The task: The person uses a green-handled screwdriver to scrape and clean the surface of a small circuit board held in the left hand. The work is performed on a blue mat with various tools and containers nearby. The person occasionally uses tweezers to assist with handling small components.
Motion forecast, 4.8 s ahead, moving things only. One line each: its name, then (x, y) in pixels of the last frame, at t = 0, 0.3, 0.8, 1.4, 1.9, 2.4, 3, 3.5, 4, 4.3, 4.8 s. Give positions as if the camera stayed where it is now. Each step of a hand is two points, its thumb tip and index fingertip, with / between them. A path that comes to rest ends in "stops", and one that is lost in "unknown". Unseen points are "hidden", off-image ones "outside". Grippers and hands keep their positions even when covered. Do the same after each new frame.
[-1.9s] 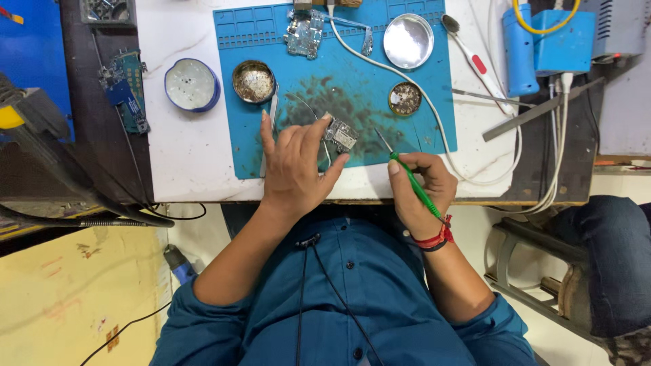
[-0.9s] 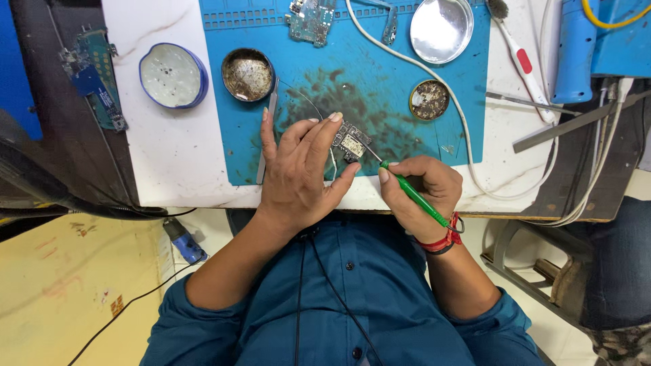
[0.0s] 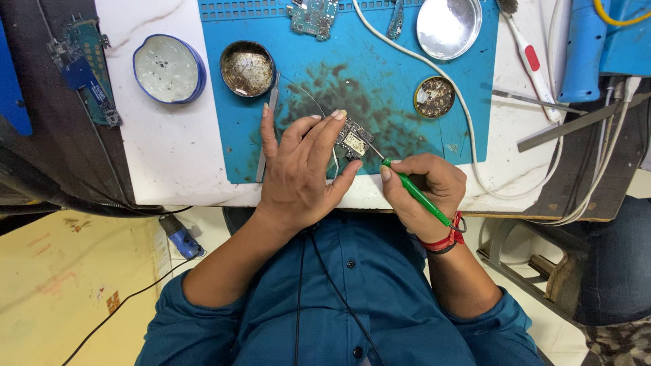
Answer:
green-handled screwdriver: (401, 178) (401, 178) (411, 165) (390, 139) (392, 139) (388, 139) (388, 137) (388, 137) (387, 136) (387, 137) (394, 138)
metal tweezers: (267, 130) (267, 130) (271, 116) (282, 126) (281, 131) (236, 160) (131, 131) (135, 106) (138, 103) (135, 106) (160, 123)
left hand: (359, 165)/(340, 113) (358, 165)/(339, 114) (350, 165)/(338, 127) (273, 153)/(265, 144) (269, 159)/(259, 144) (250, 165)/(236, 168) (172, 105)/(157, 95) (157, 87)/(145, 80) (160, 87)/(149, 81) (158, 88)/(150, 82) (188, 108)/(183, 105)
right hand: (387, 169)/(394, 167) (388, 171)/(395, 169) (382, 165)/(395, 141) (369, 155)/(375, 123) (367, 153)/(378, 124) (348, 157)/(371, 123) (353, 153)/(372, 124) (354, 153)/(373, 123) (353, 153)/(370, 123) (353, 153)/(370, 123) (357, 152)/(376, 119)

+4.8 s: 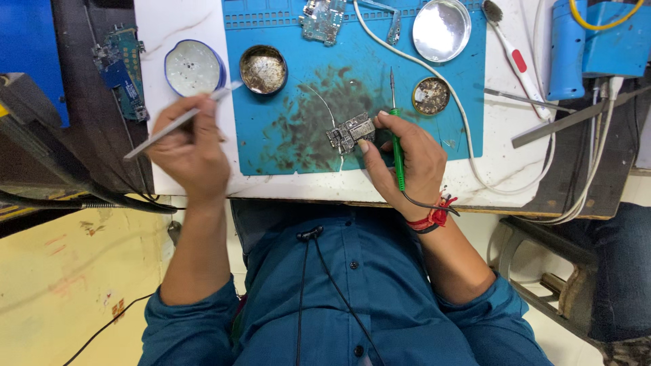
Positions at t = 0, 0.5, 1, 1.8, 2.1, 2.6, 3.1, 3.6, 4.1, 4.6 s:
green-handled screwdriver: (396, 132) (391, 130) (402, 172) (399, 172) (399, 172) (400, 172) (383, 129) (386, 131) (397, 183) (394, 185)
metal tweezers: (183, 119) (291, 139) (306, 140) (309, 143) (309, 143) (306, 142) (289, 137) (294, 146) (305, 147) (307, 150)
left hand: (211, 102)/(206, 99) (321, 132)/(319, 125) (333, 135)/(332, 130) (333, 137)/(331, 131) (333, 137)/(331, 132) (332, 137)/(329, 133) (316, 129)/(309, 122) (320, 140)/(315, 128) (329, 142)/(328, 134) (331, 143)/(329, 136)
right hand: (362, 146)/(379, 114) (364, 151)/(379, 113) (385, 158)/(395, 153) (384, 159)/(394, 159) (383, 159)/(395, 160) (385, 158)/(395, 158) (365, 159)/(370, 112) (368, 153)/(378, 111) (387, 178)/(397, 174) (383, 177)/(393, 175)

